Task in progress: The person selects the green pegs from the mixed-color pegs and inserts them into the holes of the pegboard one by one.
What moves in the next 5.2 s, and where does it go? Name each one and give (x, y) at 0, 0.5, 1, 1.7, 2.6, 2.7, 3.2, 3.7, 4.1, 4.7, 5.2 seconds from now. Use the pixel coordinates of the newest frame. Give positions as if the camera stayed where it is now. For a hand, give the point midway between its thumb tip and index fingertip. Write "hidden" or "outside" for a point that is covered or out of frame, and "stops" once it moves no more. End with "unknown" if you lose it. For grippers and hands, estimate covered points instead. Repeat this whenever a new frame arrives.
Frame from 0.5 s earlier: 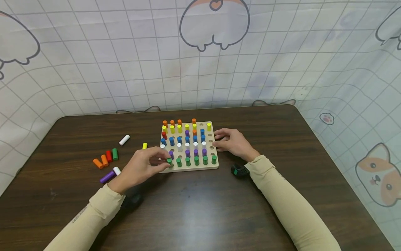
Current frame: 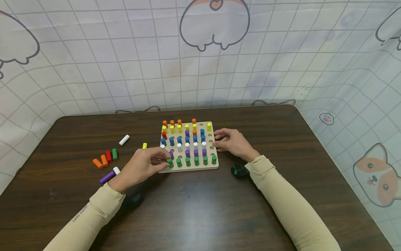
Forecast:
green cylindrical peg: (115, 153) (115, 153) (115, 153) (115, 153) (119, 152) (119, 152) (123, 153) (124, 154) (125, 151) (124, 152) (128, 154)
left hand: (171, 161) (168, 162) (151, 161) (118, 150) (124, 150) (125, 151) (128, 154) (129, 154) (129, 152) (129, 154) (132, 155)

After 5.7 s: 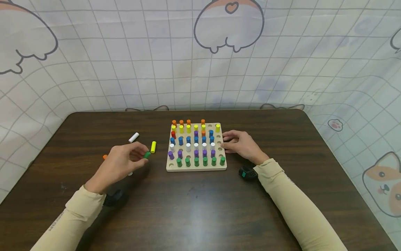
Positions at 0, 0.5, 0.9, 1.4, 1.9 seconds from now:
green cylindrical peg: (147, 155) (155, 158) (161, 160) (167, 161) (170, 162)
left hand: (149, 157) (157, 160) (162, 161) (168, 161) (171, 161)

